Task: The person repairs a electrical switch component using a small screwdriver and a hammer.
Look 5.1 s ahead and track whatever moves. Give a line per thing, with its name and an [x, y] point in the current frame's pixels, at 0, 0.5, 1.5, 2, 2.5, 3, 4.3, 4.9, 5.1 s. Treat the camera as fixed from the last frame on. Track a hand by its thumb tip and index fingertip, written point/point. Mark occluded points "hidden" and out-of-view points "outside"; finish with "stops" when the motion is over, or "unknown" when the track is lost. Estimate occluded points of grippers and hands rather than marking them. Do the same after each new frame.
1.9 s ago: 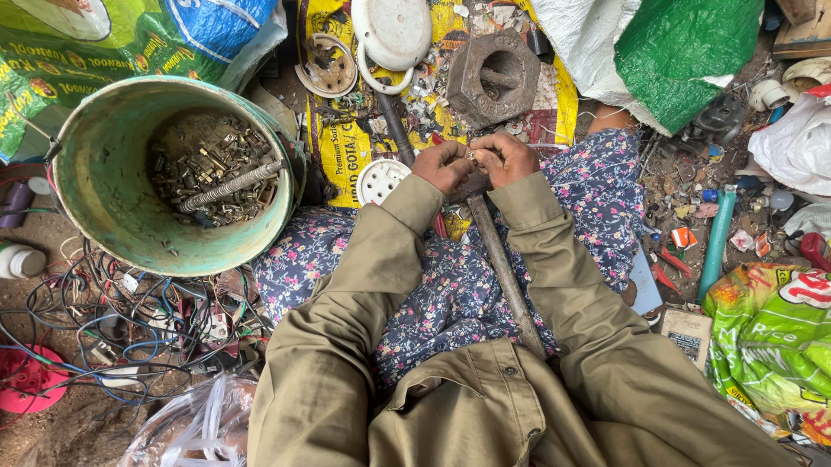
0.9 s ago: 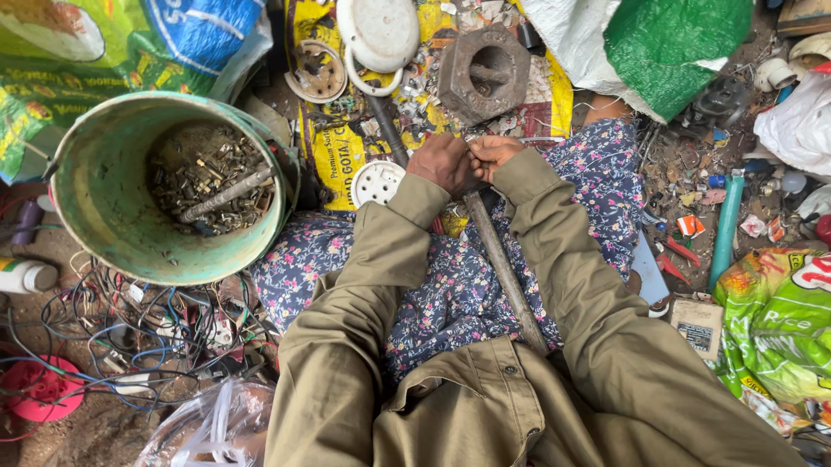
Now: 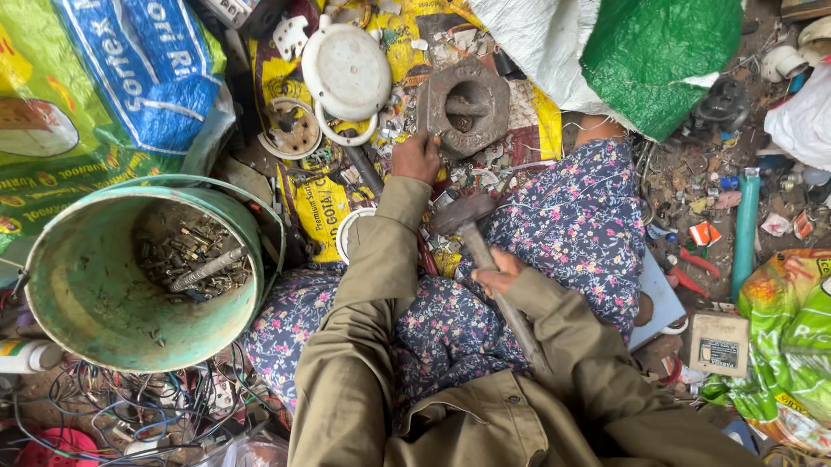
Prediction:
wooden-handled hammer: [484, 259] [474, 160] [532, 261] [521, 251] [519, 255] [519, 249] [516, 262] [511, 260] [510, 258]
round white electrical switch plate: [355, 231] [355, 231] [355, 231] [355, 231] [355, 231] [355, 231] [387, 206] [400, 204] [402, 198]
left hand: [436, 138]/[429, 139] [433, 137]/[430, 135] [431, 134]/[425, 144] [226, 225]/[221, 215] [397, 196]/[395, 190] [382, 175]/[380, 170] [354, 199]/[388, 201] [383, 209]/[394, 205] [391, 210]/[394, 204]
right hand: [476, 276]/[478, 266] [477, 180]/[497, 146] [512, 274]/[522, 255] [496, 256]/[503, 249] [494, 256]/[500, 245] [495, 256]/[502, 249] [493, 257]/[500, 249] stops

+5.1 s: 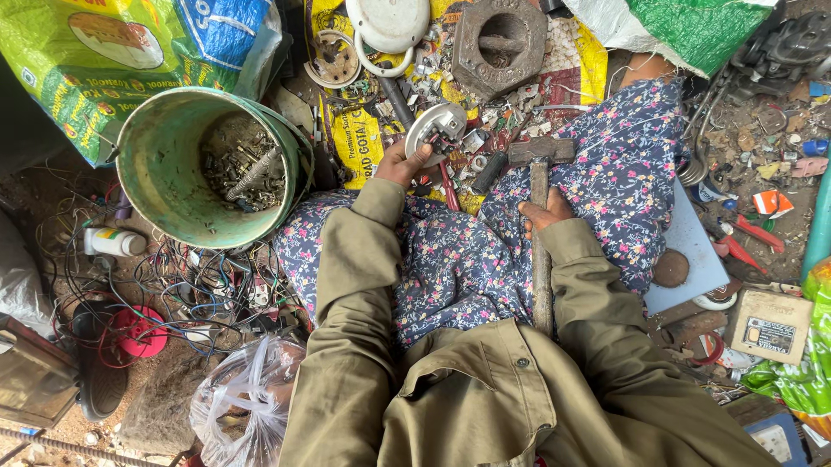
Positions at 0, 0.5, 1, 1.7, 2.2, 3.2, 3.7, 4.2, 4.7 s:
wooden-handled hammer: [540, 205] [537, 207] [560, 207] [589, 59] [533, 102] [537, 199] [517, 201] [512, 200] [522, 187]
round white electrical switch plate: [436, 134] [441, 133] [477, 93] [496, 82] [499, 84] [410, 114] [395, 116] stops
left hand: [427, 149]/[432, 146] [432, 150]/[434, 135] [463, 95]/[473, 98] [482, 87]/[474, 104] [486, 86]/[472, 92] [398, 87]/[388, 76] [457, 72]/[462, 56] [533, 77]/[485, 68] [501, 18]/outside
right hand: [521, 205]/[532, 200] [519, 206]/[529, 199] [546, 220]/[542, 190] [550, 114]/[578, 88] [543, 114]/[561, 100] [522, 233]/[521, 223] [504, 238]/[505, 222] [500, 229]/[503, 215] [506, 219]/[507, 207]

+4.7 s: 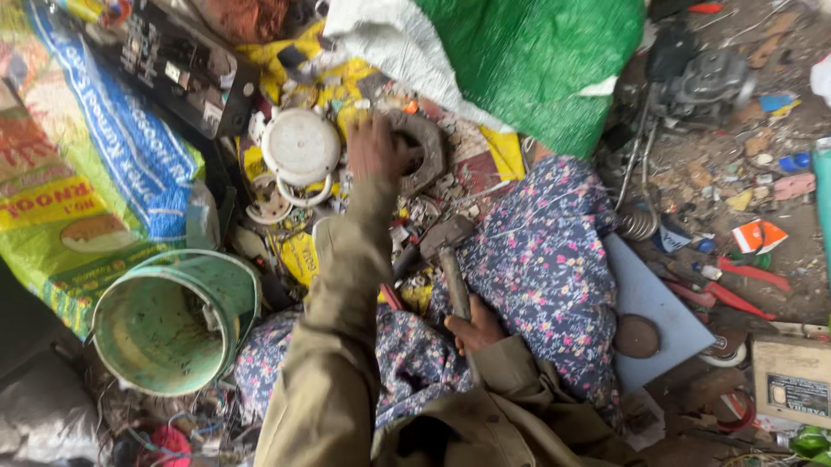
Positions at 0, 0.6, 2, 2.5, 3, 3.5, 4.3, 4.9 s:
wooden-handled hammer: [457, 285] [455, 305] [455, 305] [473, 297] [450, 285] [400, 226] [425, 198] [430, 231]
hexagonal iron weight: [406, 149] [402, 182] [380, 151] stops
small white and metal terminal fragment: hidden hidden [404, 260] [376, 189] [371, 180] hidden hidden hidden
left hand: [399, 137]/[391, 122] [387, 196]/[391, 171] [397, 276]/[398, 261] [374, 194]/[373, 196] [363, 180]/[372, 184] [348, 194]/[385, 174] [343, 191]/[385, 173] [336, 188]/[370, 173]
right hand: [446, 322]/[453, 303] [480, 238]/[483, 221] [409, 266]/[404, 251] [464, 321]/[482, 287] [440, 315]/[449, 302] [407, 250]/[420, 227] [432, 228]/[442, 200] [416, 267]/[440, 250]

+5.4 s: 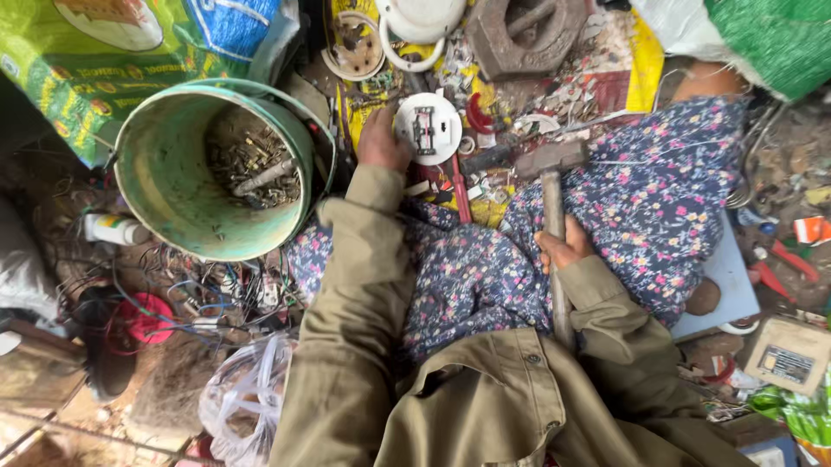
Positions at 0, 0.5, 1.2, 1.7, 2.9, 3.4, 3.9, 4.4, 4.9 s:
wooden-handled hammer: [554, 217] [555, 214] [551, 217] [551, 216] [555, 235] stops
round white electrical switch plate: [427, 128] [429, 139] [440, 100] [446, 99] [406, 119] [439, 216] [444, 225] [444, 225] [450, 219]
small red screwdriver: [461, 189] [461, 189] [461, 189] [461, 189] [458, 195] [508, 302] [492, 309] [487, 303] [483, 313]
left hand: [399, 128]/[397, 103] [428, 135]/[422, 110] [427, 114]/[425, 81] [430, 115]/[429, 84] [371, 116]/[399, 77] [413, 187]/[458, 145] [437, 200]/[482, 162] [447, 207]/[486, 168] [460, 220]/[493, 175]
right hand: [539, 237]/[546, 230] [535, 232]/[543, 223] [534, 232]/[539, 219] [534, 231]/[537, 219] [458, 210]/[468, 198] [558, 299]/[545, 288] [547, 298]/[534, 296] [545, 291]/[534, 291] [535, 286]/[541, 270]

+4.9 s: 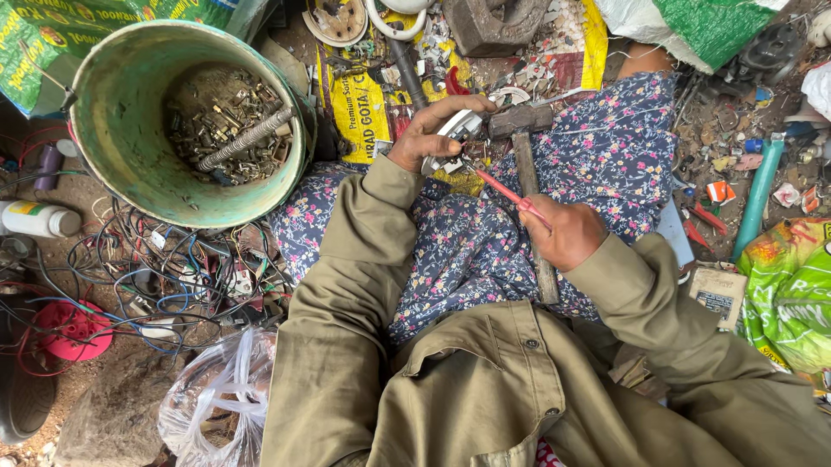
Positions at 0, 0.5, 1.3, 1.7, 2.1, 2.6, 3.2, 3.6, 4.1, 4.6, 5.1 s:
round white electrical switch plate: [452, 139] [454, 143] [461, 136] [459, 134] [456, 133] [458, 135] [469, 121] [441, 107] [446, 127] [451, 129] [450, 134]
small red screwdriver: [508, 195] [508, 193] [518, 182] [512, 185] [520, 178] [529, 184] [524, 176] [539, 200] [518, 185] [493, 169] [498, 170]
left hand: [452, 153]/[481, 110] [451, 145]/[481, 109] [458, 131]/[482, 94] [457, 131]/[478, 91] [449, 121]/[472, 83] [454, 124]/[477, 86] [481, 146]/[490, 97] [455, 134]/[456, 86] [420, 104]/[456, 77] [430, 105]/[471, 85] [438, 112]/[476, 90]
right hand: [521, 216]/[524, 204] [532, 219]/[532, 198] [544, 206]/[546, 192] [531, 214]/[528, 190] [547, 205]/[549, 169] [557, 199]/[547, 181] [550, 194]/[550, 180] [541, 219]/[549, 204] [517, 211]/[525, 198] [516, 204]/[505, 195] [533, 198]/[511, 197]

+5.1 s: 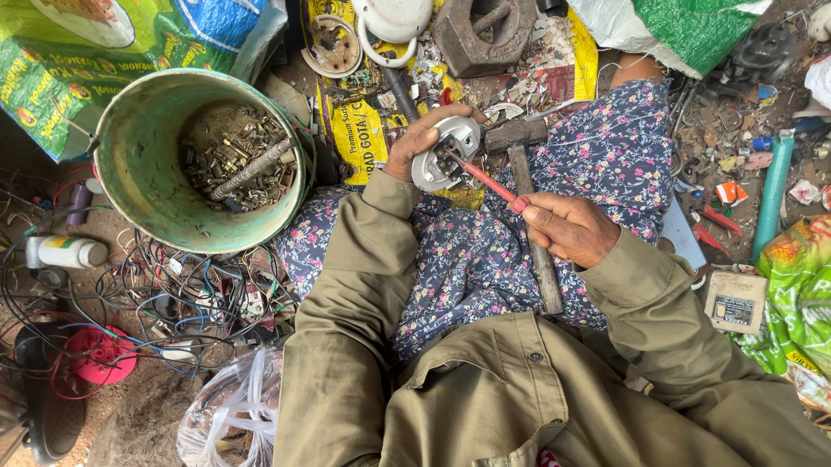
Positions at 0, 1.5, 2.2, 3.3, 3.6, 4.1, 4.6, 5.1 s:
round white electrical switch plate: [445, 153] [450, 167] [449, 163] [450, 162] [452, 160] [451, 161] [450, 158] [453, 173]
small red screwdriver: [493, 185] [501, 177] [498, 171] [516, 180] [507, 174] [505, 179] [507, 162] [521, 190]
left hand: [432, 134]/[468, 110] [441, 141]/[473, 122] [440, 139]/[468, 117] [436, 137]/[467, 113] [432, 135]/[468, 111] [431, 138]/[467, 111] [436, 134]/[468, 109] [454, 162]/[470, 128]
right hand: [531, 211]/[511, 211] [538, 208]/[534, 165] [544, 204]/[529, 179] [542, 206]/[536, 181] [543, 204]/[533, 192] [547, 196]/[537, 190] [556, 189]/[544, 165] [560, 215]/[559, 205]

